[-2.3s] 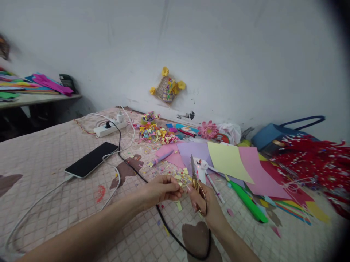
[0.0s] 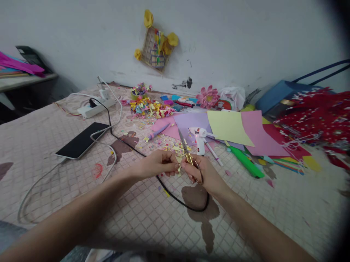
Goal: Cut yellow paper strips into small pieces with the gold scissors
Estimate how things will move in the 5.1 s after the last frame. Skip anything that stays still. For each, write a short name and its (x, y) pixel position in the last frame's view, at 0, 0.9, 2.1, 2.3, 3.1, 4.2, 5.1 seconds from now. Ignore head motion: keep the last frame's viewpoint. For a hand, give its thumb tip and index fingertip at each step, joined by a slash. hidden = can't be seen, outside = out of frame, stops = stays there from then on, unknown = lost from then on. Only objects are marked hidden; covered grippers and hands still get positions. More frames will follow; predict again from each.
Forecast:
gold scissors: (188, 157) (200, 157) (200, 157) (197, 158) (196, 158) (186, 166) (185, 167)
short yellow paper strip: (177, 173) (177, 173) (181, 164) (182, 163) (184, 165) (174, 148) (173, 148)
left hand: (181, 165)/(176, 167) (154, 150)/(152, 154) (180, 166)/(179, 167) (184, 164)/(180, 162) (185, 168)/(181, 171) (175, 149)/(173, 152) (174, 148)/(172, 153)
right hand: (182, 162)/(184, 168) (192, 163)/(193, 168) (192, 161)/(192, 167) (188, 163)/(189, 168) (187, 164)/(189, 171) (182, 168)/(184, 180) (180, 170)/(184, 181)

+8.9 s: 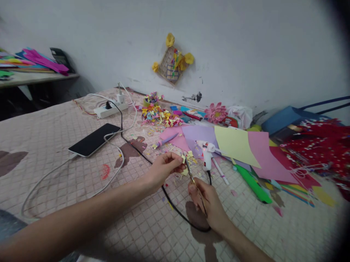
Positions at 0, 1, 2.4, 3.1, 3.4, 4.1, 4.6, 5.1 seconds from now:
gold scissors: (191, 177) (197, 178) (201, 175) (201, 175) (200, 174) (201, 174) (194, 178) (193, 180)
short yellow paper strip: (183, 159) (183, 163) (187, 180) (188, 183) (191, 183) (189, 183) (183, 163) (183, 161)
left hand: (185, 159)/(182, 163) (186, 163)/(182, 166) (192, 180)/(185, 181) (193, 180)/(188, 183) (192, 188)/(193, 184) (194, 184)/(189, 183) (186, 162)/(182, 166) (185, 161)/(181, 165)
right hand: (189, 184)/(193, 197) (196, 181)/(193, 194) (193, 182)/(193, 188) (193, 182)/(195, 189) (194, 181)/(200, 191) (193, 181)/(193, 187) (192, 183)/(192, 194) (190, 184)/(195, 197)

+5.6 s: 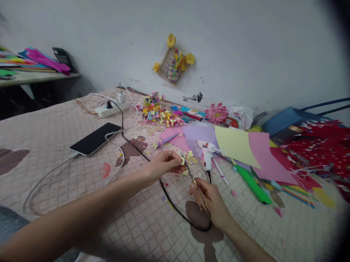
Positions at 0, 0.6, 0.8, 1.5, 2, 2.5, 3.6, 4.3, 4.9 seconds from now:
gold scissors: (194, 180) (193, 181) (193, 181) (192, 179) (192, 178) (193, 180) (199, 174) (201, 171) (193, 178)
short yellow paper strip: (183, 161) (182, 161) (183, 161) (182, 161) (183, 161) (183, 161) (187, 178) (189, 172) (184, 156)
left hand: (185, 161)/(180, 164) (185, 161)/(181, 163) (185, 160)/(181, 163) (186, 160)/(181, 163) (185, 160)/(181, 164) (185, 160)/(181, 164) (189, 178)/(185, 179) (191, 172)/(185, 174) (183, 158)/(180, 160)
right hand: (190, 184)/(194, 197) (189, 183)/(193, 196) (190, 184)/(192, 196) (189, 184)/(193, 197) (190, 185)/(192, 196) (190, 185)/(192, 197) (191, 180)/(190, 183) (193, 175)/(194, 183) (190, 182)/(192, 193)

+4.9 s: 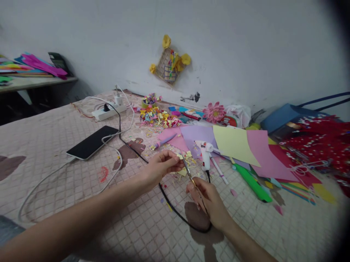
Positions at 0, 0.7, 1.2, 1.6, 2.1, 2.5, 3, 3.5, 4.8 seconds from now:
right hand: (188, 183)/(190, 194) (188, 183)/(191, 195) (189, 183)/(193, 197) (189, 184)/(196, 198) (189, 185)/(196, 199) (189, 186)/(198, 200) (189, 185)/(196, 199) (190, 186)/(199, 199) (187, 186)/(192, 200)

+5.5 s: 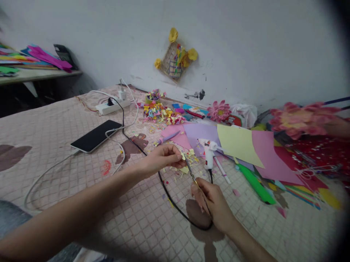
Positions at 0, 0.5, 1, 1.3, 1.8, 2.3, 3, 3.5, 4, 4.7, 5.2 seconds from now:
gold scissors: (194, 180) (194, 182) (194, 184) (194, 184) (196, 184) (197, 177) (202, 184) (202, 187) (202, 188) (201, 171) (200, 171)
short yellow paper strip: (183, 156) (182, 158) (179, 162) (178, 163) (178, 168) (185, 188) (181, 173) (181, 171) (181, 170) (190, 172) (190, 174)
left hand: (184, 157)/(181, 159) (182, 158)/(180, 159) (181, 162)/(178, 162) (180, 164)/(177, 163) (179, 170)/(177, 169) (189, 188)/(185, 189) (183, 173)/(180, 173) (182, 171)/(179, 171) (183, 171)/(179, 171) (192, 172)/(188, 172) (191, 170)/(189, 171)
right hand: (191, 185)/(199, 199) (191, 186)/(199, 201) (191, 188)/(200, 204) (191, 190)/(202, 205) (197, 190)/(199, 203) (187, 185)/(188, 191) (203, 189)/(204, 203) (204, 195)/(207, 208) (201, 194)/(210, 207) (191, 178)/(191, 180) (192, 178)/(193, 181)

